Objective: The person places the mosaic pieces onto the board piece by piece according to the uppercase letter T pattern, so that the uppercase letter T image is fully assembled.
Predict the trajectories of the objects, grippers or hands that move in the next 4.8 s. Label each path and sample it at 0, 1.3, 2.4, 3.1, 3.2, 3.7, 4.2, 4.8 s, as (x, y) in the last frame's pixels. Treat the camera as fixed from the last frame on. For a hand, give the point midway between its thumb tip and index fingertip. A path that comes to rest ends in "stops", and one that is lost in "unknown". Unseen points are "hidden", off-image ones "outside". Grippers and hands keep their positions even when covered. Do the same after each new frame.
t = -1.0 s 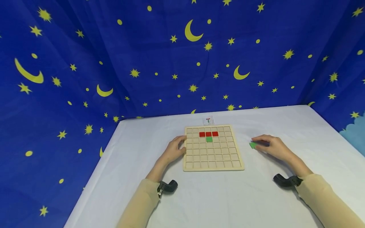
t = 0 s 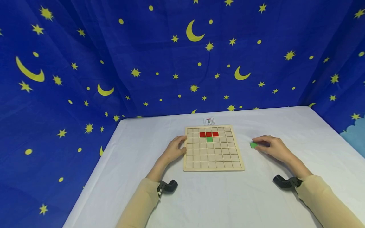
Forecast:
green square mosaic tile: (253, 145) (223, 130) (209, 139) (209, 144) stops
right hand: (253, 143) (223, 129) (210, 138) (209, 144) (209, 144) (208, 144) (211, 136) (257, 128)

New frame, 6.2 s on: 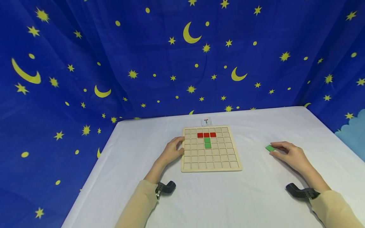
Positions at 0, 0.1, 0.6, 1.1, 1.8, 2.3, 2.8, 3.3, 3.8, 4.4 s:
green square mosaic tile: (270, 148) (270, 148) (271, 148) (271, 142) (254, 133) (229, 137) (214, 141) (209, 145) (208, 150) (208, 151)
right hand: (270, 148) (271, 148) (271, 148) (272, 141) (254, 133) (230, 137) (214, 141) (210, 146) (207, 150) (207, 152)

